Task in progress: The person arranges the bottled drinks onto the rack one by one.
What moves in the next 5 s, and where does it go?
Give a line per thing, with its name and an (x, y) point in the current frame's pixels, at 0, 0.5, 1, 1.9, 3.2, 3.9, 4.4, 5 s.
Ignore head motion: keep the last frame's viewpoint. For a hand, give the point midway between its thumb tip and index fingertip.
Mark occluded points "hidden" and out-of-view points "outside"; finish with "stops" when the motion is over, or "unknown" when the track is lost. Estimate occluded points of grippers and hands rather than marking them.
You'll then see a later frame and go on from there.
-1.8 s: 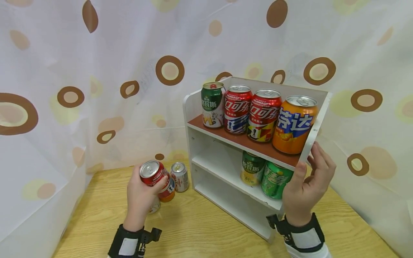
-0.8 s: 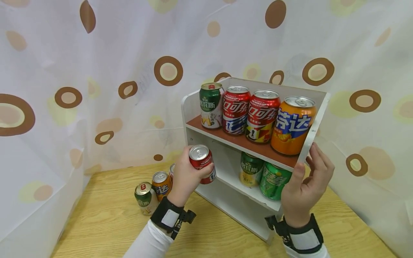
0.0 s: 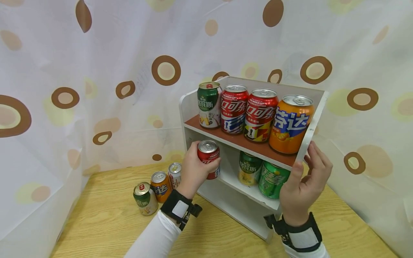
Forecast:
red Coca-Cola can: (209, 159) (213, 157) (217, 155) (218, 156) (223, 156) (224, 156) (226, 157) (229, 158)
left hand: (217, 150) (220, 147) (224, 143) (222, 149) (224, 148) (225, 151) (226, 153) (230, 155)

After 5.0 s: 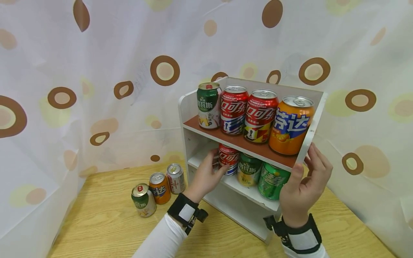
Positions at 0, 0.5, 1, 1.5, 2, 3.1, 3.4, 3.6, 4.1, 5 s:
green and cream kvass can: (144, 200) (144, 200) (144, 200) (144, 200) (144, 200) (143, 199) (143, 199) (143, 199) (137, 187) (158, 167)
left hand: (229, 155) (226, 157) (204, 164) (167, 169) (150, 180) (153, 194) (153, 194) (153, 193) (147, 183) (170, 164)

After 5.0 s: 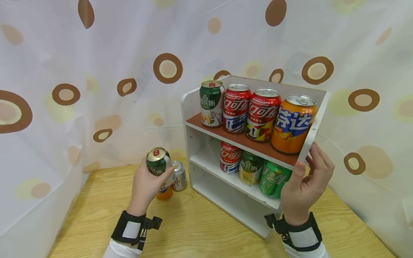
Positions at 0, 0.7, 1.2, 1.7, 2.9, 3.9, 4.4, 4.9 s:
green and cream kvass can: (161, 164) (188, 158) (197, 154) (201, 150) (207, 148) (209, 150) stops
left hand: (172, 161) (199, 156) (206, 152) (211, 148) (216, 144) (212, 149) (213, 151) (191, 159)

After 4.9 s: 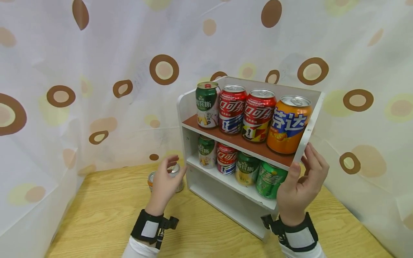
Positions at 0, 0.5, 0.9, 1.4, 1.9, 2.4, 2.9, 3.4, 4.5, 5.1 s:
left hand: (188, 160) (164, 170) (162, 177) stops

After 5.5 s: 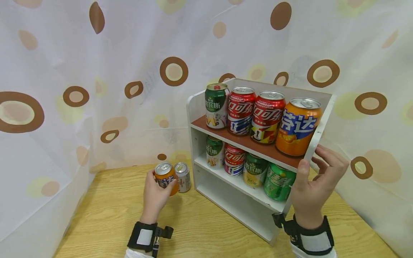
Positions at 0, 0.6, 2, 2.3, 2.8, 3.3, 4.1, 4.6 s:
orange Fanta can: (167, 179) (183, 181) (212, 191) (213, 190) (215, 188) stops
left hand: (174, 173) (188, 175) (218, 183) stops

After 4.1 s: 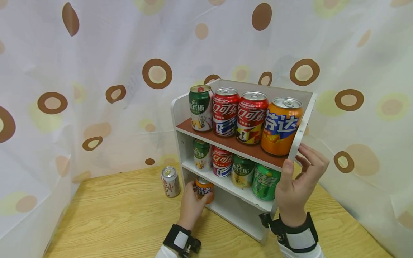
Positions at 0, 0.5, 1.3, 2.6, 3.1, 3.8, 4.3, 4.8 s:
orange Fanta can: (205, 190) (205, 190) (205, 190) (225, 201) (235, 206) (248, 212) (254, 216) (257, 217)
left hand: (209, 185) (209, 184) (207, 186) (226, 194) (235, 198) (248, 202) (253, 204) (256, 206)

